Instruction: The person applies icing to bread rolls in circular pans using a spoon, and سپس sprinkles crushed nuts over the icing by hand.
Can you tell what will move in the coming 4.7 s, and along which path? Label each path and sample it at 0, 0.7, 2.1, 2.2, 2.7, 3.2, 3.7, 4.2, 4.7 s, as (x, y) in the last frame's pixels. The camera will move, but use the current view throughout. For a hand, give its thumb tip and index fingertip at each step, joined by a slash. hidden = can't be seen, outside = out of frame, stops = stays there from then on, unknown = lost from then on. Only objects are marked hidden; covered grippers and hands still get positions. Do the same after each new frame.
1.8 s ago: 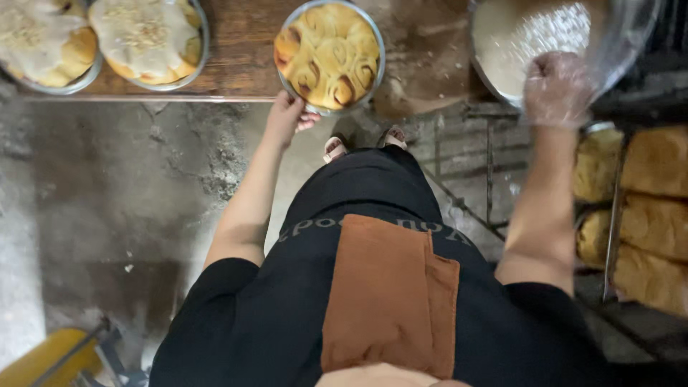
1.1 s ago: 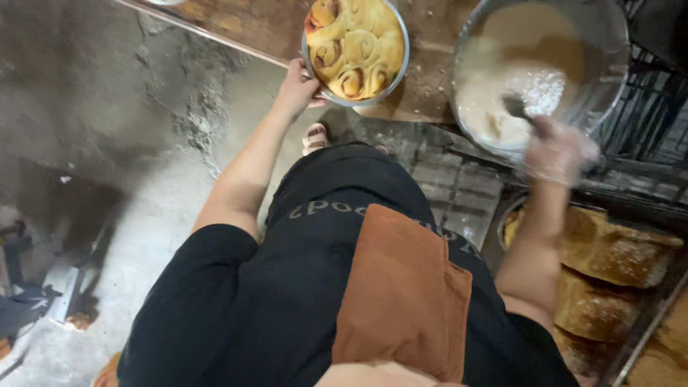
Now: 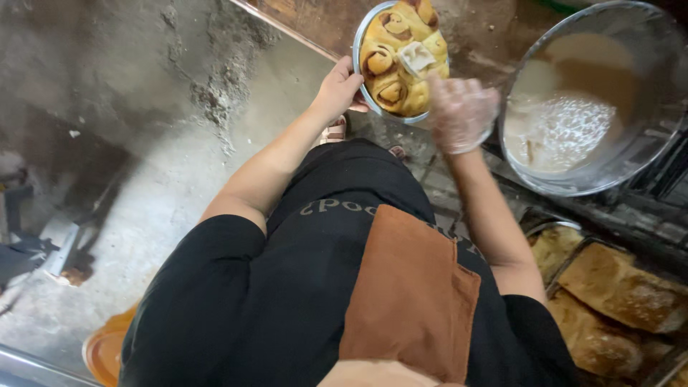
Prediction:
round metal pan of bread rolls: (401, 59) (412, 75) (386, 61) (385, 58) (362, 51) (363, 53) (378, 42) (389, 34) (412, 37)
metal spoon: (420, 65) (427, 81) (404, 65) (410, 46) (382, 43) (375, 62) (503, 99) (483, 85) (429, 53)
left hand: (360, 76)/(367, 66) (368, 79)/(374, 72) (356, 84)/(359, 72) (356, 84)/(360, 71) (321, 55)/(325, 52) (321, 34)/(323, 32) (335, 27)/(331, 9) (365, 79)/(368, 70) (395, 80)/(398, 77)
right hand: (443, 79)/(439, 75) (443, 107)/(444, 93) (425, 79)/(421, 75) (426, 66)/(422, 63) (404, 61)/(396, 58) (371, 100)/(391, 78) (501, 121)/(504, 113) (495, 109)/(494, 101) (453, 70)/(450, 70)

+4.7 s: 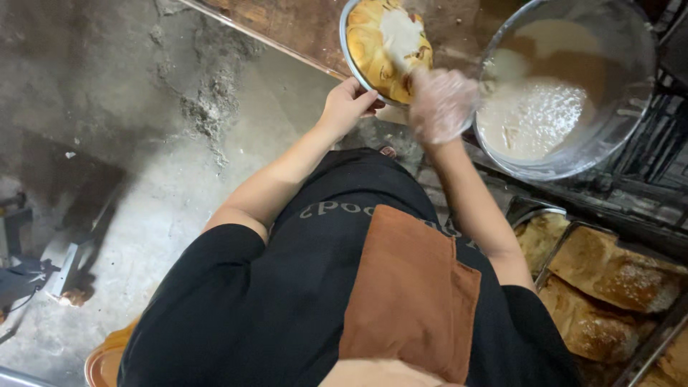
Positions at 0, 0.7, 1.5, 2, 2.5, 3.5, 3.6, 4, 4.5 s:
round metal pan of bread rolls: (387, 48) (394, 56) (390, 56) (399, 68) (396, 58) (405, 57) (403, 55) (407, 63) (377, 59)
metal spoon: (402, 65) (416, 76) (413, 80) (460, 84) (499, 87) (437, 73) (428, 76) (428, 91) (489, 113)
left hand: (373, 91)/(376, 87) (377, 92)/(379, 92) (377, 90)/(377, 90) (355, 88)/(357, 83) (365, 101)/(366, 91) (381, 94)/(384, 78) (384, 92)/(385, 77) (384, 90)/(386, 77) (334, 85)/(333, 74)
right hand: (427, 80)/(425, 80) (431, 94)/(419, 96) (430, 104)/(434, 103) (517, 110)/(518, 108) (494, 111)/(496, 101) (451, 87)/(448, 94) (450, 86)/(439, 91) (441, 117)/(440, 99) (504, 132)/(502, 124)

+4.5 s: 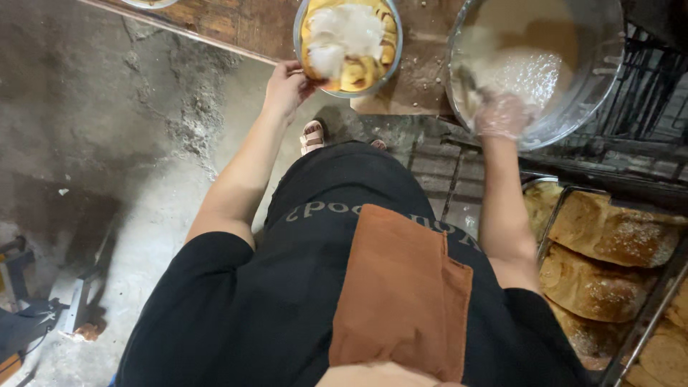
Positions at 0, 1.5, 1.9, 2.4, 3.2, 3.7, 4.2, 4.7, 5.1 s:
round metal pan of bread rolls: (347, 42) (350, 32) (356, 38) (379, 27) (400, 14) stops
metal spoon: (469, 83) (375, 53) (358, 76) (418, 42) outside outside hidden hidden hidden
left hand: (308, 75)/(305, 64) (330, 44)/(333, 33) (327, 49)/(325, 42) (345, 34)/(346, 31) (339, 58)/(339, 41) (298, 1)/outside (201, 98)/(200, 87) (369, 66)/(373, 48) (360, 87)/(370, 67)
right hand: (486, 100)/(483, 92) (381, 67)/(390, 63) (375, 108)/(373, 93) (402, 52)/(404, 55) (557, 12)/outside outside unknown

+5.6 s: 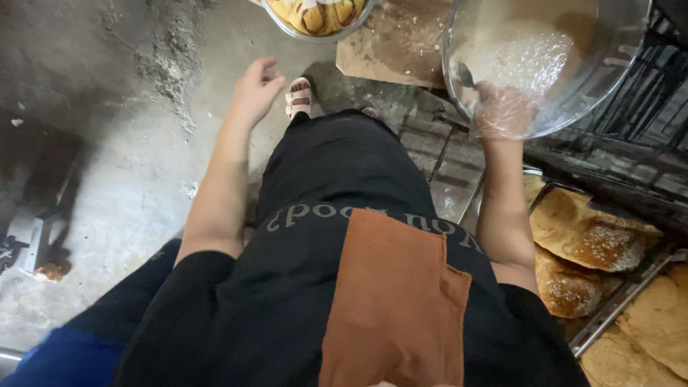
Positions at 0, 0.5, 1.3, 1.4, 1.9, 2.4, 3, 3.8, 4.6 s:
round metal pan of bread rolls: (318, 11) (271, 4) outside outside outside (292, 1) (343, 17) (313, 8) (327, 19)
metal spoon: (468, 78) (389, 18) (332, 16) (342, 29) (344, 35) (356, 10) (466, 44) (343, 6) (361, 20)
left hand: (280, 77)/(272, 59) (308, 36)/(306, 29) (310, 39)/(308, 24) (307, 42)/(305, 27) (297, 31)/(295, 27) (289, 31)/(291, 26) (288, 26)/(289, 17) (309, 40)/(307, 28) (314, 46)/(314, 32)
right hand: (490, 96)/(481, 88) (406, 36)/(405, 29) (362, 26)/(362, 30) (374, 27)/(373, 34) (373, 43)/(365, 42) (378, 25)/(383, 29) (475, 62)/(464, 48) (370, 35)/(370, 41) (387, 36)/(384, 40)

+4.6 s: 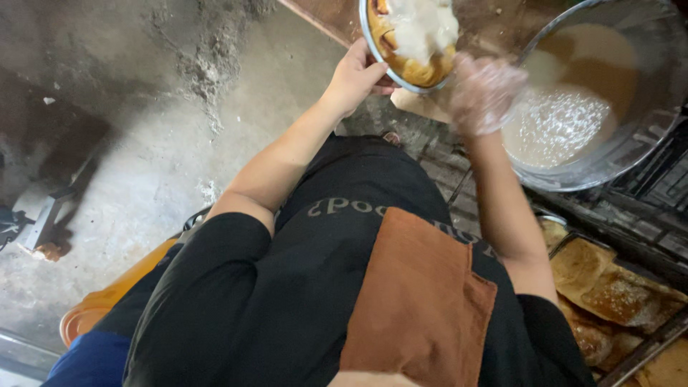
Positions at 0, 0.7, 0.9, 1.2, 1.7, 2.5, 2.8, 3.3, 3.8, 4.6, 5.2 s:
round metal pan of bread rolls: (410, 39) (399, 41) (392, 37) (391, 26) (399, 21) (406, 26) (406, 27) (405, 31) (401, 23) (411, 32) (403, 31)
metal spoon: (441, 43) (408, 78) (449, 84) (510, 93) (449, 29) (425, 55) (436, 50) (424, 60) (433, 44) (453, 55) (427, 80)
left hand: (385, 60)/(388, 46) (362, 40)/(365, 30) (347, 35)/(352, 27) (353, 60)/(354, 51) (385, 60)/(385, 52) (384, 58)/(386, 48) (386, 53)/(386, 43) (374, 57)/(378, 43) (349, 41)/(350, 31) (385, 69)/(386, 66) (372, 51)/(374, 46)
right hand: (463, 63)/(459, 66) (440, 90)/(434, 88) (496, 80)/(488, 100) (517, 109)/(518, 109) (476, 49)/(473, 63) (449, 66)/(444, 77) (449, 61)/(448, 76) (433, 73)/(430, 69) (461, 78)/(455, 71) (462, 70)/(453, 69) (449, 80)/(447, 84)

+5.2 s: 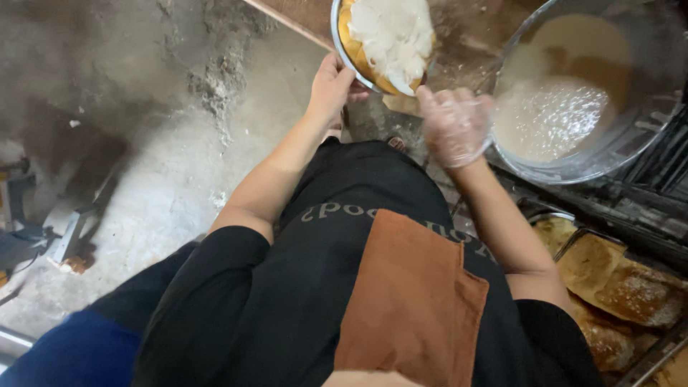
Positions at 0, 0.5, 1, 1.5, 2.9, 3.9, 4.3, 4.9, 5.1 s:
round metal pan of bread rolls: (384, 40) (369, 35) (363, 30) (379, 30) (446, 3) (458, 14) (447, 13) (452, 4) (452, 2)
metal spoon: (403, 85) (393, 59) (380, 64) (392, 75) (534, 182) stops
handful of crushed nuts: hidden hidden hidden hidden hidden outside (440, 20) (453, 1) (453, 1)
left hand: (353, 61)/(356, 56) (350, 89)/(349, 73) (357, 77)/(349, 60) (356, 66)/(351, 52) (402, 55)/(404, 25) (399, 47)/(409, 28) (382, 46)/(393, 24) (386, 47)/(396, 27) (390, 46)/(398, 23)
right hand: (427, 84)/(425, 88) (417, 73)/(411, 63) (409, 83)/(397, 78) (412, 111)/(404, 98) outside outside (488, 29)/(478, 9) (510, 23)/(497, 17) (509, 30)/(487, 19)

